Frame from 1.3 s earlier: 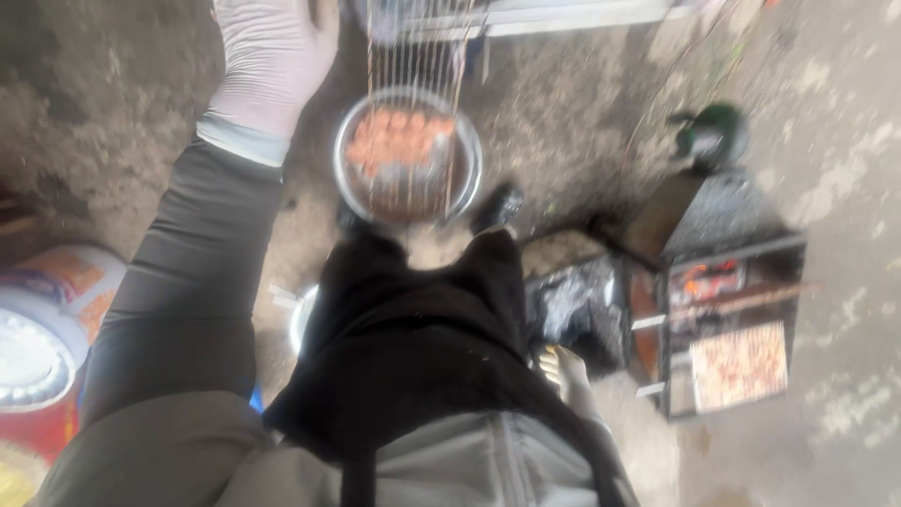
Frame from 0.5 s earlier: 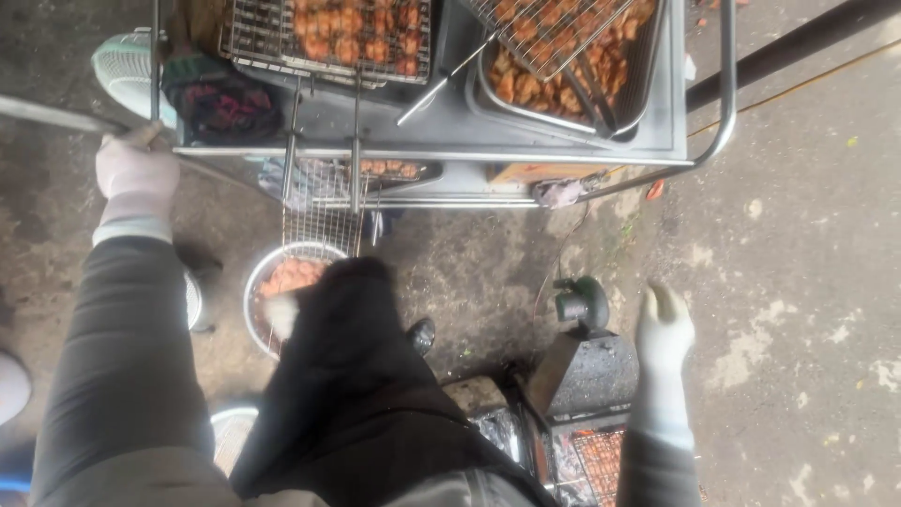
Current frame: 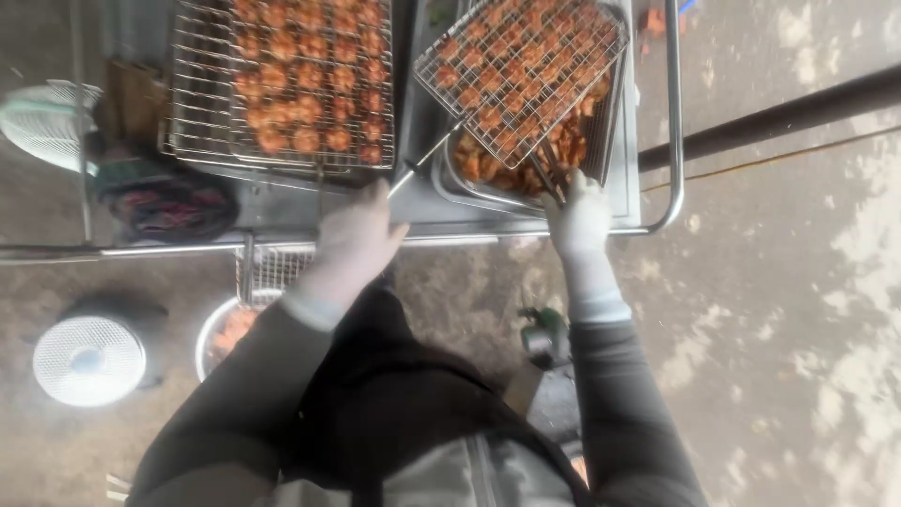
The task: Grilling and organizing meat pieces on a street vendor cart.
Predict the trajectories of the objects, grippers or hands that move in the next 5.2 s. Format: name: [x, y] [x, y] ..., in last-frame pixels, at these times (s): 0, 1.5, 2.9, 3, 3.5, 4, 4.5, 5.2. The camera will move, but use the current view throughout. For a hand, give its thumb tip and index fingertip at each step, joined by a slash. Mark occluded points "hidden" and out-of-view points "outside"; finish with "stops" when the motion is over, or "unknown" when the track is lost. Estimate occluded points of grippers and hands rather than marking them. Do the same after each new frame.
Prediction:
hinged wire grill basket with meatballs: [518, 73] [496, 98] [478, 91] [478, 90] [476, 96] [477, 97] [474, 98] [485, 96]
long metal tongs: [549, 175] [498, 171] [573, 68] [488, 143] [573, 72] [573, 55] [520, 68] [597, 63]
left hand: [404, 224]/[379, 183] [469, 241]/[477, 268] [478, 231]/[488, 255] [484, 231]/[493, 256] [482, 236]/[495, 260] [481, 234]/[495, 259] [480, 230]/[494, 256] [480, 217]/[490, 241]
right hand: [549, 198]/[571, 174] [543, 224]/[535, 201] [563, 179]/[566, 154] [549, 189]/[547, 166] [565, 161]/[570, 158] [572, 106]/[578, 60] [568, 103]/[573, 85] [605, 129]/[610, 95]

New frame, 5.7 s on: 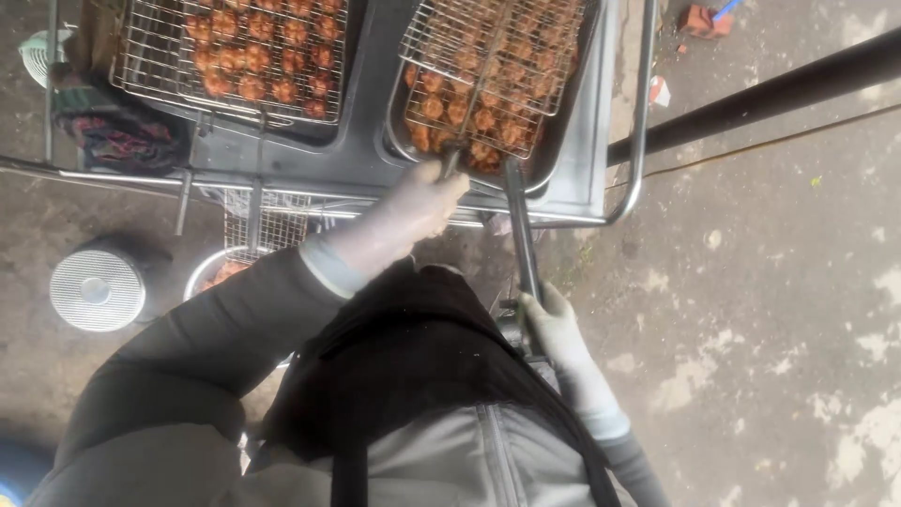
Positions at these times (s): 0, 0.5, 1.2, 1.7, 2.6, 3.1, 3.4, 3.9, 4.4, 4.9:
hinged wire grill basket with meatballs: [490, 59] [495, 53] [498, 44] [497, 33] [496, 30] [496, 23] [486, 20] [487, 17] [491, 15] [532, 13]
long metal tongs: [522, 239] [501, 221] [593, 210] [578, 255] [570, 133] [530, 117] [556, 116] [555, 115] [535, 96] [606, 150]
left hand: [468, 180]/[459, 193] [467, 168]/[456, 186] [381, 203]/[375, 211] [359, 176]/[360, 187] [375, 167]/[376, 181] [386, 174]/[384, 189] [385, 174]/[385, 190] [390, 175]/[390, 191] [395, 178]/[394, 194] [396, 182]/[397, 201]
right hand: [524, 296]/[520, 283] [494, 262]/[487, 258] [580, 279]/[592, 268] [566, 329]/[572, 309] [542, 198]/[551, 167] [521, 187]/[529, 157] [514, 176]/[529, 146] [508, 168]/[531, 141] [508, 176]/[528, 145] [566, 225]/[589, 200]

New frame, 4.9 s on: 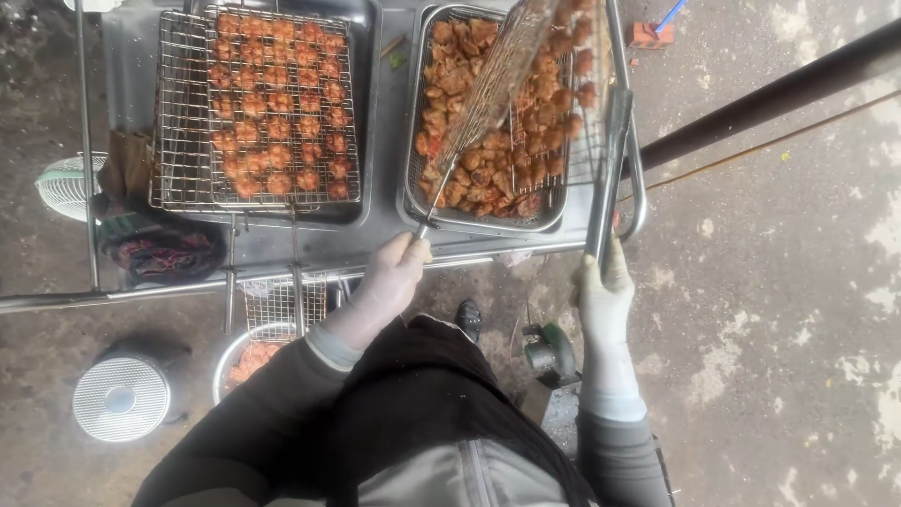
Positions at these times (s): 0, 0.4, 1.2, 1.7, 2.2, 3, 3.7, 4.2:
hinged wire grill basket with meatballs: [518, 82] [492, 92] [440, 77] [437, 85] [441, 79] [475, 79] [484, 73] [458, 77]
long metal tongs: [608, 180] [517, 157] [543, 107] [491, 130] [491, 134] [629, 125] [589, 135] [541, 199]
left hand: [425, 244]/[428, 260] [411, 234]/[414, 253] [395, 224]/[401, 247] [397, 226]/[404, 251] [405, 224]/[409, 248] [426, 241]/[426, 262] [416, 239]/[417, 254] [410, 235]/[418, 254]
right hand: [586, 253]/[602, 226] [514, 242]/[531, 206] [496, 194]/[527, 156] [490, 188]/[513, 146] [514, 181]/[530, 150] [540, 190]/[529, 202] [565, 216]/[565, 206] [576, 279]/[591, 247]

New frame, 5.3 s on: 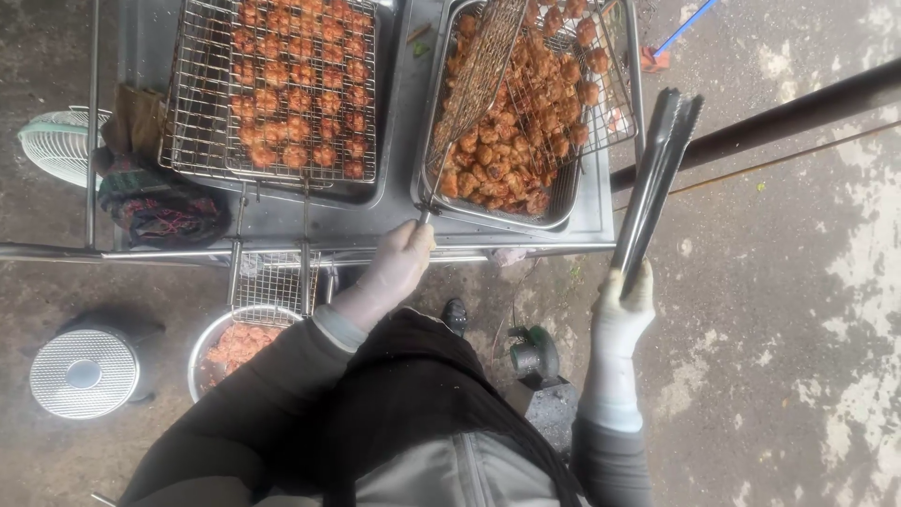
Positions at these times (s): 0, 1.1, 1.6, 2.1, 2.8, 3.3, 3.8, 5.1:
hinged wire grill basket with meatballs: [518, 68] [515, 63] [514, 69] [501, 49] [480, 78] [499, 68] [518, 54] [539, 69]
long metal tongs: [653, 186] [632, 144] [630, 147] [572, 34] [463, 30] outside [598, 130] [655, 163]
left hand: [429, 227]/[431, 248] [430, 230]/[432, 251] [417, 218]/[419, 242] [418, 225]/[424, 246] [451, 235]/[458, 254] [441, 229]/[447, 253] [409, 218]/[409, 244] [415, 223]/[421, 245]
right hand: [611, 269]/[628, 255] [641, 214]/[659, 178] [642, 215]/[662, 184] [589, 82]/[599, 8] [507, 7]/outside outside [604, 179]/[598, 163] [632, 200]/[619, 203]

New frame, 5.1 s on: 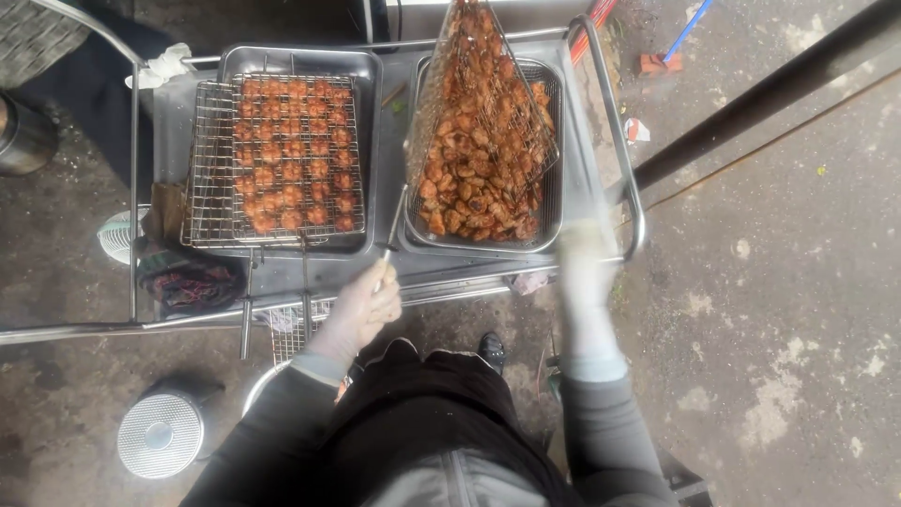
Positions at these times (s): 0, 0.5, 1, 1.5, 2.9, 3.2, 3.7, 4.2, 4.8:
hinged wire grill basket with meatballs: [476, 106] [429, 101] [441, 105] [466, 109] [462, 114] [466, 115] [461, 135] [451, 138] [449, 135]
long metal tongs: [594, 176] [624, 128] [491, 160] [605, 146] [550, 149] [651, 137] [550, 250] [533, 241] [506, 239]
left hand: [382, 260]/[388, 281] [384, 256]/[393, 281] [393, 263]/[399, 287] [394, 263]/[400, 289] [390, 271]/[394, 296] [388, 264]/[391, 293] [405, 260]/[404, 287] [399, 260]/[400, 287] [397, 259]/[400, 288]
right hand: [578, 214]/[569, 219] [550, 201]/[559, 198] [506, 212]/[502, 198] [556, 207]/[564, 184] [562, 182]/[556, 178] [609, 232]/[621, 206] [571, 321]/[590, 291] [561, 310]/[566, 280] [534, 296]/[542, 265]

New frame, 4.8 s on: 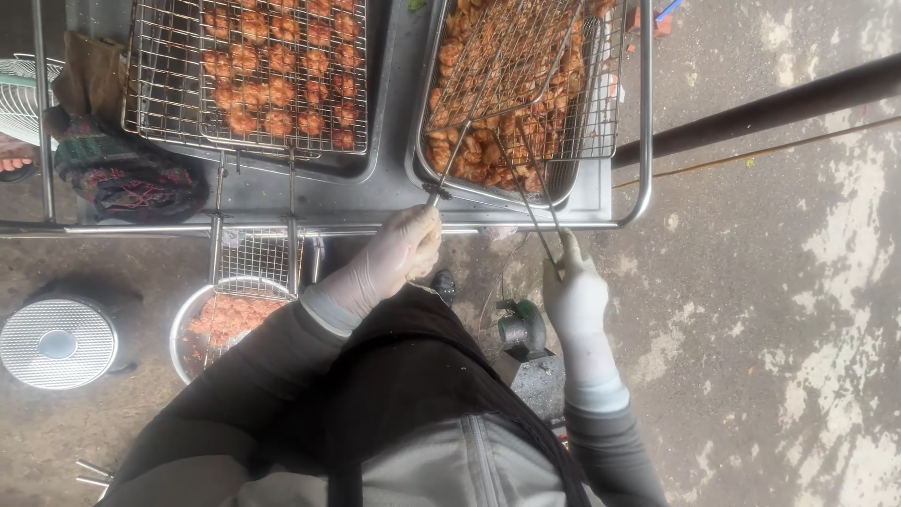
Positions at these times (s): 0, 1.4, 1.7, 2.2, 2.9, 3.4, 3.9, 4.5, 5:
hinged wire grill basket with meatballs: [518, 68] [524, 68] [523, 65] [517, 60] [533, 35] [571, 17] outside outside outside
long metal tongs: [532, 194] [529, 201] [548, 162] [545, 191] [633, 189] [724, 174] [519, 86] [507, 84] [508, 86]
left hand: [430, 206]/[429, 238] [439, 211]/[432, 245] [437, 210]/[435, 244] [426, 207]/[423, 240] [395, 204]/[395, 241] [396, 210]/[395, 237] [413, 200]/[414, 233] [417, 192]/[414, 235] [422, 187]/[417, 235]
right hand: [552, 259]/[566, 227] [543, 264]/[555, 235] [547, 228]/[569, 199] [545, 247]/[559, 221] [609, 272]/[616, 253] [660, 249]/[656, 246] [513, 147]/[506, 140] [502, 140]/[496, 134] [504, 145]/[504, 130]

